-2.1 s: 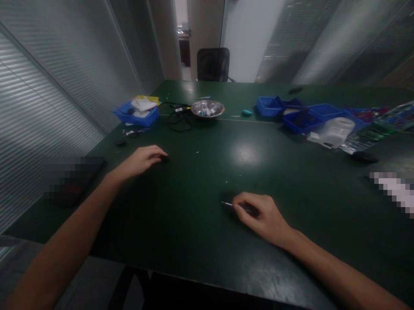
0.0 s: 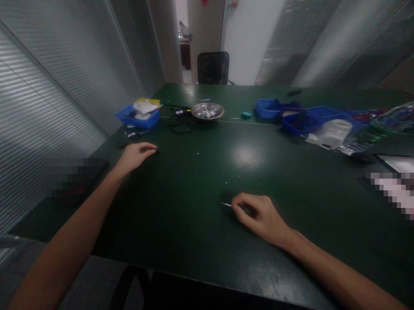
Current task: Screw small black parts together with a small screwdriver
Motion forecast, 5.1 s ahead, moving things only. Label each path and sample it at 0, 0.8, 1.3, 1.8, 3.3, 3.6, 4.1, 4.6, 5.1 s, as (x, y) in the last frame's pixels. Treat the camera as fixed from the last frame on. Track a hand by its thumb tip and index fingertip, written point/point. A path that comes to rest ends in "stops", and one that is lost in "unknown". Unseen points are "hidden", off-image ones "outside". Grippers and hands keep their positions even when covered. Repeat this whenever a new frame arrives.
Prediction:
small black plastic housing: (154, 152) (153, 152) (154, 152) (208, 194) (184, 188) (153, 149) (148, 148) stops
left hand: (165, 157)/(166, 154) (162, 158)/(163, 154) (165, 158)/(164, 155) (218, 203)/(222, 198) (192, 196)/(198, 196) (165, 157)/(166, 152) (157, 155)/(158, 155) (153, 158)/(155, 158) (146, 156)/(145, 154)

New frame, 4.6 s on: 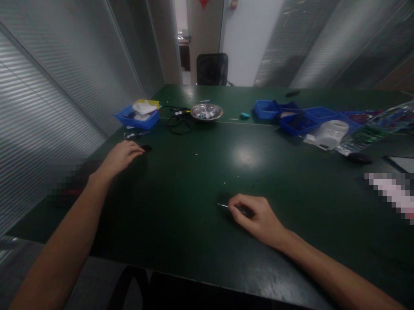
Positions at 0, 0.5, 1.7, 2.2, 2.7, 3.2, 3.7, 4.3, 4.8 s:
left hand: (152, 159)/(154, 159) (145, 156)/(144, 155) (146, 149)/(146, 145) (153, 153)/(154, 150) (155, 153)/(155, 150) (157, 155)/(157, 149) (156, 158)/(156, 153) (156, 157)/(157, 152) (156, 156)/(155, 149)

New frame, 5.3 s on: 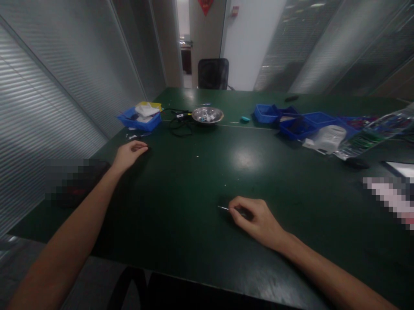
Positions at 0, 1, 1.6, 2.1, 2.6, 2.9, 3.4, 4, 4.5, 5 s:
small black-handled screwdriver: (239, 211) (239, 211) (236, 216) (236, 217) (241, 208) (233, 217) (231, 218) (232, 215) (241, 204) (243, 202)
small black plastic housing: (146, 150) (201, 188) (211, 210) (211, 210) (213, 211) (213, 211) (213, 211) (213, 207) (213, 214) (190, 172)
left hand: (157, 154)/(155, 152) (209, 198)/(216, 192) (221, 222)/(223, 217) (222, 223)/(224, 218) (222, 224)/(225, 218) (224, 224)/(225, 219) (223, 223)/(224, 219) (223, 222)/(223, 217) (223, 228)/(228, 223) (196, 184)/(203, 178)
right hand: (241, 216)/(240, 221) (242, 217)/(240, 219) (243, 222)/(239, 224) (242, 222)/(239, 225) (245, 213)/(243, 218) (238, 222)/(235, 224) (236, 221)/(233, 224) (237, 218)/(235, 221) (244, 208)/(241, 211) (246, 205)/(243, 208)

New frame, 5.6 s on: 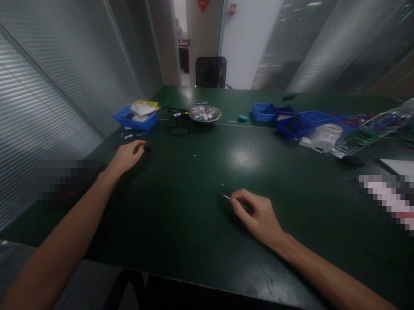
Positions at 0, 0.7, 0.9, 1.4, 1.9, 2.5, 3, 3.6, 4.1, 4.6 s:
left hand: (153, 154)/(155, 149) (139, 152)/(146, 141) (140, 155)/(146, 142) (143, 154)/(148, 142) (146, 153)/(147, 151) (151, 150)/(149, 147) (149, 151)/(150, 147) (158, 153)/(157, 151) stops

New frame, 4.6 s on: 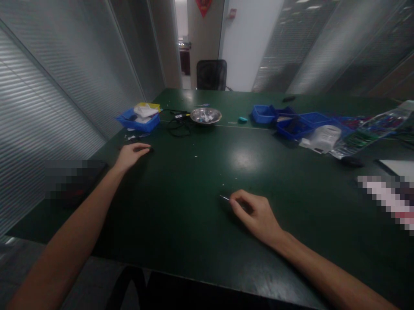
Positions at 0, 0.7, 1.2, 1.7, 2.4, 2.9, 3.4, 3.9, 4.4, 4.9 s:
small black-handled screwdriver: (240, 203) (250, 192) (240, 206) (237, 214) (234, 216) (240, 204) stops
small black plastic housing: (148, 151) (149, 150) (211, 194) (209, 208) (210, 210) (207, 214) (147, 150) (144, 150) stops
left hand: (160, 156)/(160, 152) (160, 156)/(160, 153) (219, 204)/(225, 199) (221, 220)/(224, 214) (222, 222)/(224, 217) (214, 221)/(222, 222) (157, 157)/(158, 153) (146, 158)/(143, 158) (150, 152)/(146, 147) (155, 155)/(155, 151)
right hand: (242, 207)/(240, 211) (259, 186)/(251, 193) (241, 210)/(238, 212) (241, 219)/(239, 223) (237, 219)/(235, 224) (242, 206)/(240, 211) stops

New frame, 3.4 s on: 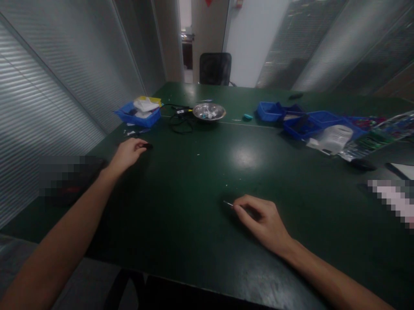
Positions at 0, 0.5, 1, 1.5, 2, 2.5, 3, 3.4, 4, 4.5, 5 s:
small black plastic housing: (147, 146) (143, 146) (143, 146) (142, 146) (143, 146) (143, 146) (143, 147) (144, 146) (217, 209) (217, 210) (212, 208)
left hand: (157, 154)/(158, 150) (146, 155)/(142, 154) (150, 149)/(146, 143) (155, 152)/(155, 148) (153, 151)/(151, 148) (153, 152)/(151, 148) (155, 152)/(152, 149) (157, 151)/(154, 149) (231, 222)/(232, 217) (227, 221)/(228, 217) (227, 222)/(229, 217)
right hand: (247, 213)/(244, 217) (249, 214)/(245, 218) (248, 214)/(244, 218) (248, 214)/(244, 218) (248, 215)/(245, 220) (247, 215)/(245, 221) (247, 215)/(244, 220) (246, 216)/(243, 220) (247, 219)/(247, 224) (247, 222)/(247, 227) (245, 214)/(244, 219)

